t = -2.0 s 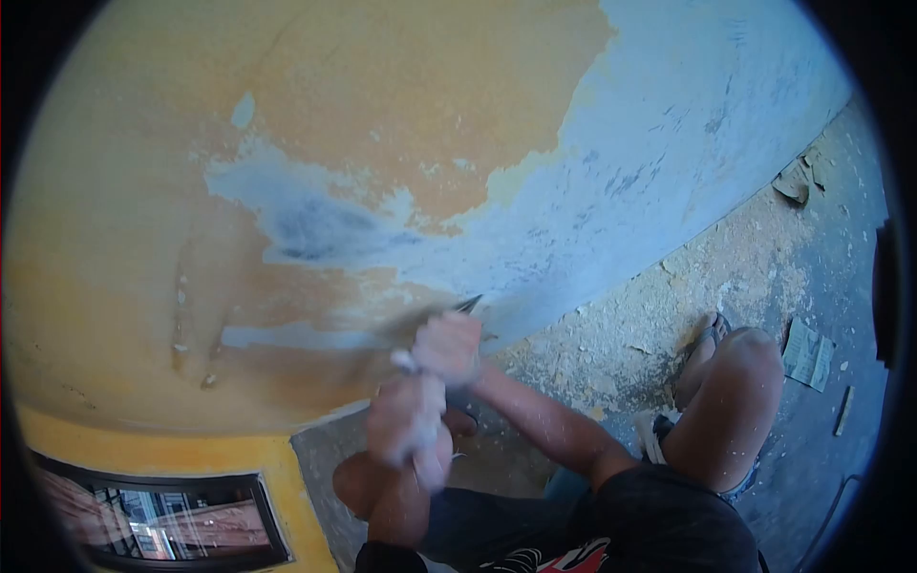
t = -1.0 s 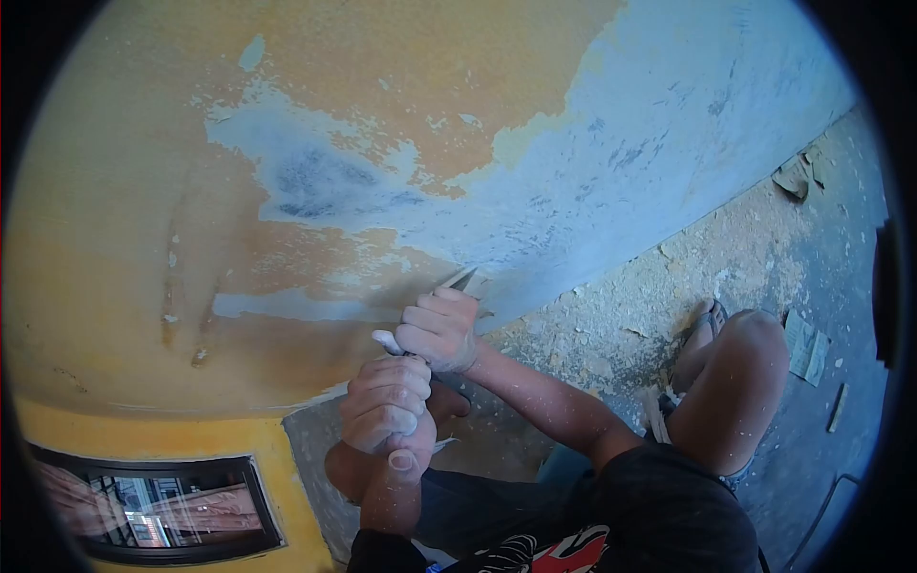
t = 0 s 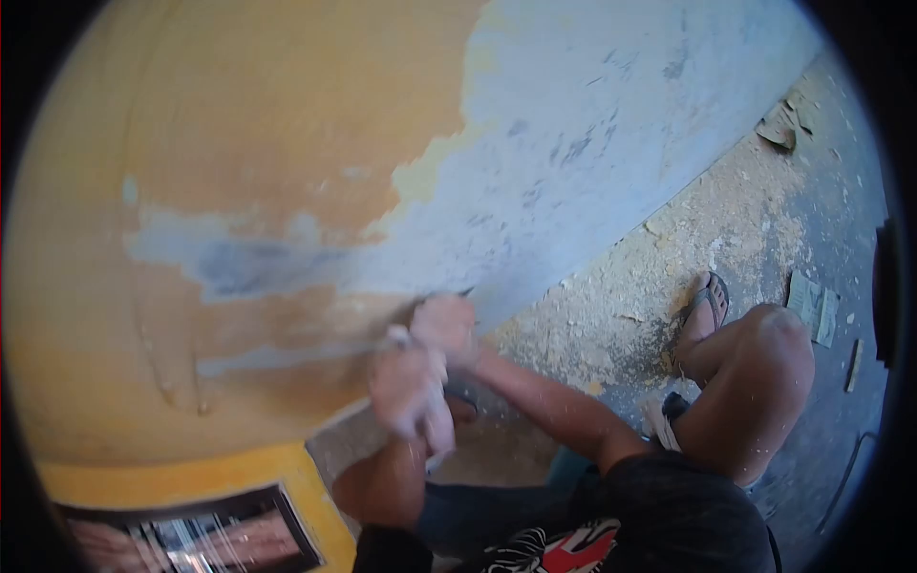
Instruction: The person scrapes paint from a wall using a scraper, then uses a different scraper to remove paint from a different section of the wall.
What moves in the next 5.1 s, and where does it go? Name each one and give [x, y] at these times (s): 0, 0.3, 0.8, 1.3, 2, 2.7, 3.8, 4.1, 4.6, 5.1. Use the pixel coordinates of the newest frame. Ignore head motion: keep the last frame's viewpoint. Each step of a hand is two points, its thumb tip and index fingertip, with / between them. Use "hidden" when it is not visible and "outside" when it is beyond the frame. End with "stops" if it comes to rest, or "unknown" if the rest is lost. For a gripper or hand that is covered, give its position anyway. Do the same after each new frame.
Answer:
metal paint scraper: [458, 297] [461, 291] [453, 301] [437, 308] [448, 303] [465, 298] [540, 316] [536, 287] [515, 293] [506, 294]
left hand: [446, 395]/[427, 395] [454, 423]/[439, 397] [470, 446]/[454, 423] [438, 480]/[435, 448] [434, 461]/[432, 431] [425, 421]/[427, 404] [532, 344]/[542, 340] [529, 297]/[542, 282] [509, 297]/[527, 282] [497, 300]/[510, 291]
right hand: [392, 345]/[406, 348] [389, 345]/[434, 349] [396, 359]/[437, 356] [382, 381]/[428, 379] [387, 358]/[425, 362] [400, 342]/[435, 352] [547, 332]/[558, 319] [539, 299]/[554, 287] [522, 300]/[537, 293] [515, 301]/[527, 293]

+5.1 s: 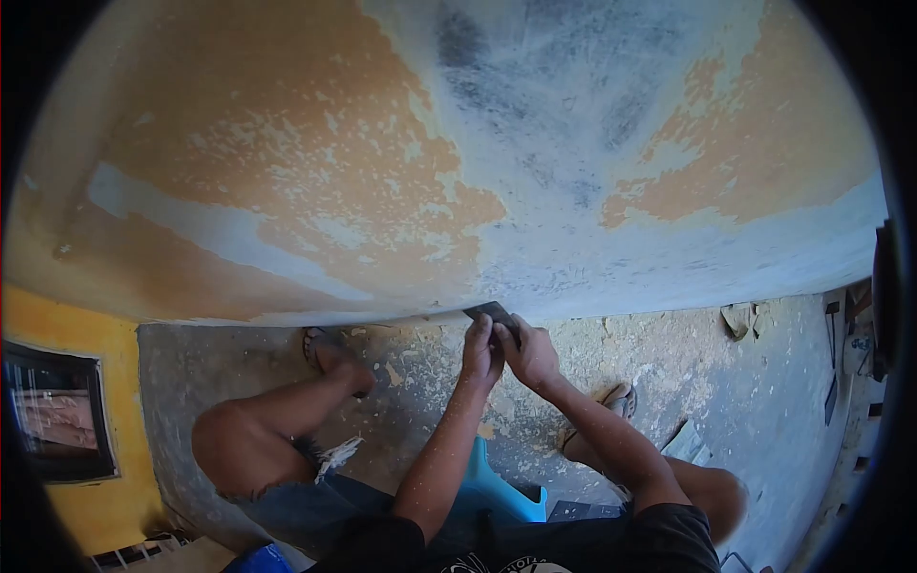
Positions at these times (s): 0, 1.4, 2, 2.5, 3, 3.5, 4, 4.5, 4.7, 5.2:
metal paint scraper: [491, 314] [468, 317] [454, 312] [452, 310] [459, 297] [471, 311] [486, 309] [493, 307] [499, 300] [533, 295]
left hand: [481, 315]/[495, 313] [450, 313]/[458, 314] [438, 311]/[444, 324] [438, 302]/[448, 311] [440, 291]/[449, 294] [456, 299]/[463, 296] [470, 301]/[477, 306] [474, 294]/[479, 303] [478, 289]/[485, 294] [521, 284]/[527, 291]
right hand: [501, 327]/[508, 324] [461, 323]/[460, 325] [441, 335]/[443, 342] [442, 333]/[449, 327] [449, 324]/[456, 314] [469, 318]/[465, 325] [482, 317]/[470, 327] [485, 315]/[476, 326] [491, 310]/[482, 320] [532, 306]/[517, 325]

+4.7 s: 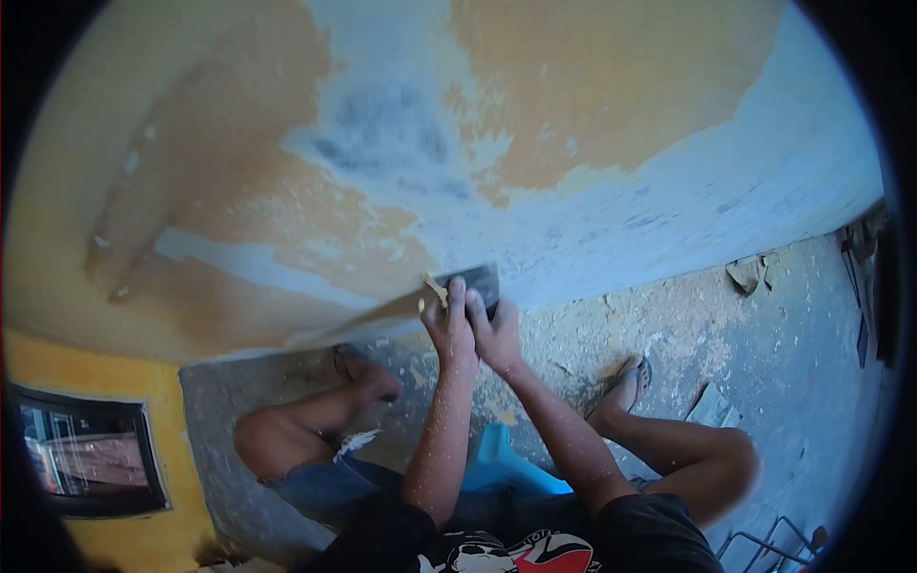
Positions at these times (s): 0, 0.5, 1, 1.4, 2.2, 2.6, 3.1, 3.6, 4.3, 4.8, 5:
metal paint scraper: [474, 286] [494, 276] [495, 282] [495, 268] [473, 273] [477, 268] [481, 275] [486, 255] [510, 228] [513, 263] [518, 267]
left hand: [452, 279]/[461, 283] [477, 267]/[489, 273] [475, 273]/[489, 282] [469, 270]/[481, 267] [453, 269]/[463, 268] [456, 255]/[467, 257] [462, 270]/[478, 278] [461, 246]/[475, 249] [485, 224]/[498, 234] [499, 260]/[508, 269] [501, 260]/[509, 269]
right hand: [468, 296]/[467, 307] [494, 284]/[490, 303] [490, 288]/[488, 303] [496, 276]/[494, 296] [473, 284]/[470, 303] [476, 275]/[475, 301] [481, 285]/[475, 307] [486, 264]/[479, 286] [511, 248]/[504, 279] [516, 273]/[505, 299] [522, 274]/[509, 298]

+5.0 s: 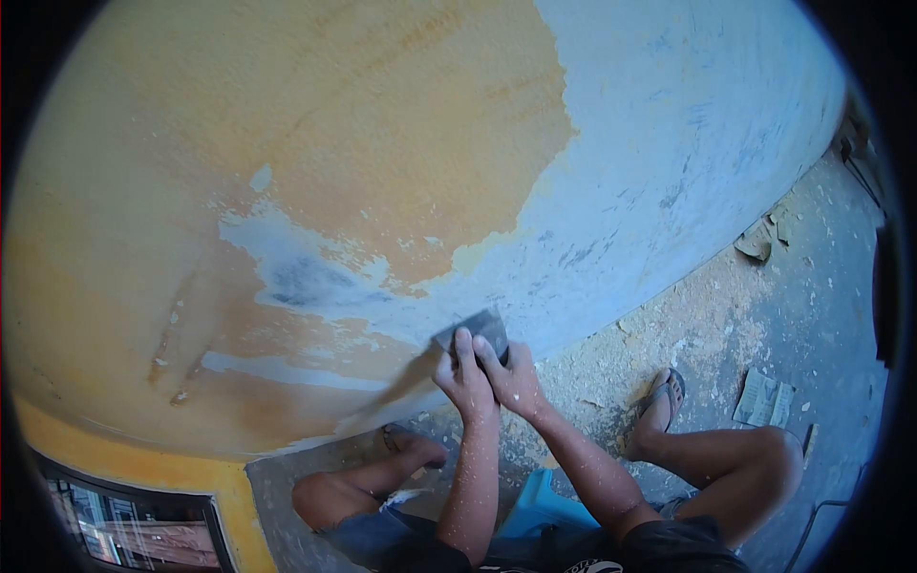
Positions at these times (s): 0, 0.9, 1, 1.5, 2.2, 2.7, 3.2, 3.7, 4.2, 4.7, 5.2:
metal paint scraper: [479, 332] [507, 388] [512, 430] [530, 416] [541, 352] [500, 351] [508, 349] [522, 352] [521, 386] [516, 368] [518, 361]
left hand: [459, 331]/[475, 335] [492, 392]/[498, 394] [491, 423]/[497, 426] [540, 392]/[563, 391] [564, 346]/[546, 339] [557, 350]/[545, 349] [564, 345]/[553, 349] [556, 346]/[548, 347] [559, 395]/[558, 392] [499, 378]/[525, 358] [507, 365]/[519, 354]
right hand: [477, 338]/[481, 360] [515, 406]/[529, 411] [548, 448]/[563, 434] [521, 506]/[511, 489] [558, 365]/[578, 373] [540, 375]/[561, 387] [556, 382]/[573, 387] [553, 384]/[569, 386] [547, 411]/[551, 394] [539, 379]/[546, 383] [538, 371]/[550, 378]

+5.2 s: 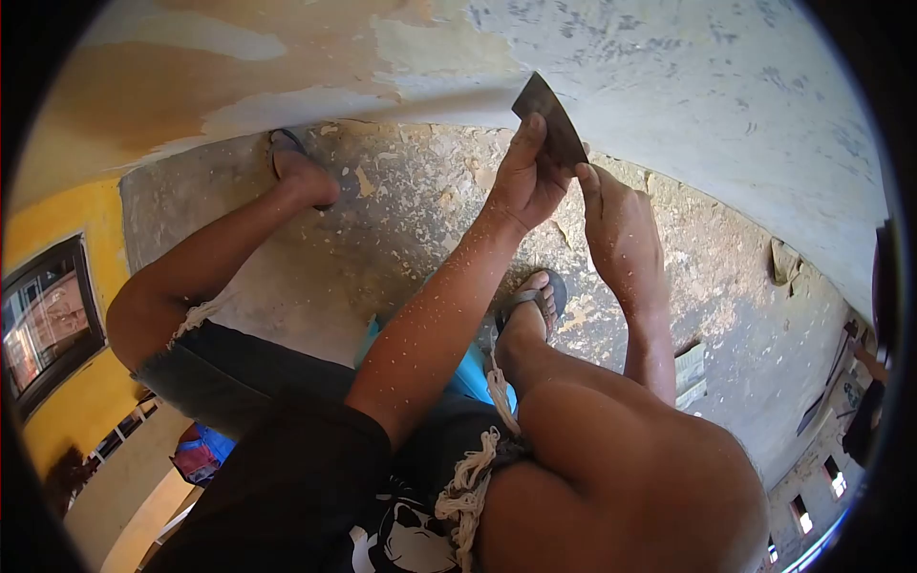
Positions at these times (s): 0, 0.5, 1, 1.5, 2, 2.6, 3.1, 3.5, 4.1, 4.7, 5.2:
metal paint scraper: [550, 123] [530, 110] [501, 114] [515, 117] [483, 110] [418, 115] [441, 126] [410, 123] [453, 130] [435, 127] [441, 118]
left hand: [522, 116]/[552, 114] [510, 105]/[538, 104] [484, 103]/[517, 108] [496, 111]/[524, 122] [463, 104]/[492, 111] [404, 108]/[434, 112] [431, 115]/[453, 131] [402, 114]/[417, 120] [441, 121]/[462, 129] [426, 120]/[443, 127] [427, 112]/[449, 117]
right hand: [586, 167]/[584, 189] [574, 152]/[572, 161] [543, 167]/[543, 165] [546, 163]/[542, 167] [513, 149]/[515, 159] [455, 158]/[460, 163] [468, 170]/[472, 171] [438, 164]/[447, 169] [473, 161]/[485, 169] [450, 160]/[459, 163] [465, 148]/[474, 149]

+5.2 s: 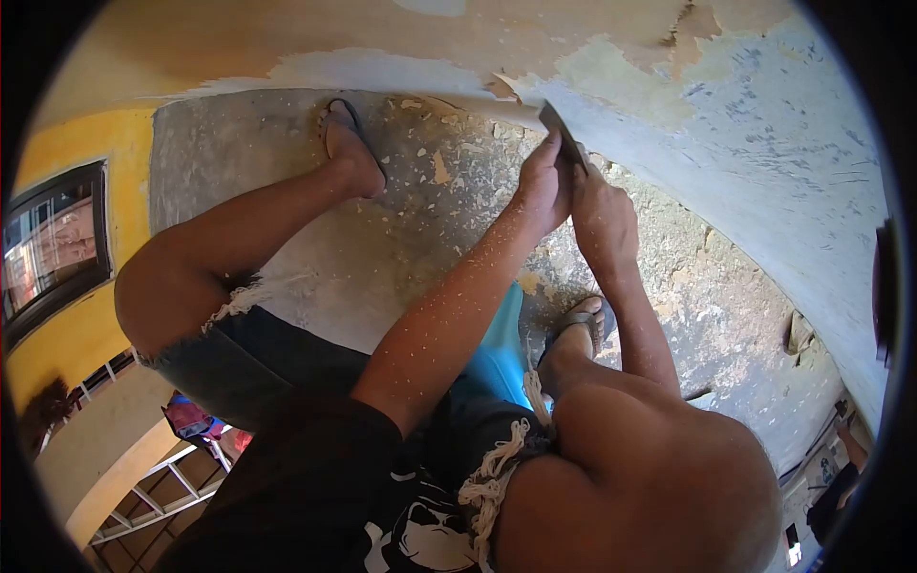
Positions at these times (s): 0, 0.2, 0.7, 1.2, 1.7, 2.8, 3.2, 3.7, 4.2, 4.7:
metal paint scraper: [562, 135] [501, 117] [483, 94] [503, 109] [538, 123] [470, 96] [464, 94] [485, 113] [515, 119] [491, 107]
left hand: [550, 125]/[573, 137] [483, 103]/[507, 112] [474, 87]/[508, 100] [494, 98]/[526, 115] [532, 113]/[560, 133] [463, 92]/[499, 101] [458, 94]/[491, 98] [477, 105]/[504, 118] [502, 106]/[534, 104] [482, 102]/[516, 97]
right hand: [580, 173]/[583, 174] [519, 144]/[523, 136] [525, 142]/[523, 138] [535, 153]/[536, 155] [554, 176]/[558, 177] [500, 134]/[505, 136] [492, 127]/[496, 130] [504, 163]/[503, 153] [522, 156]/[517, 150] [516, 157]/[511, 142]

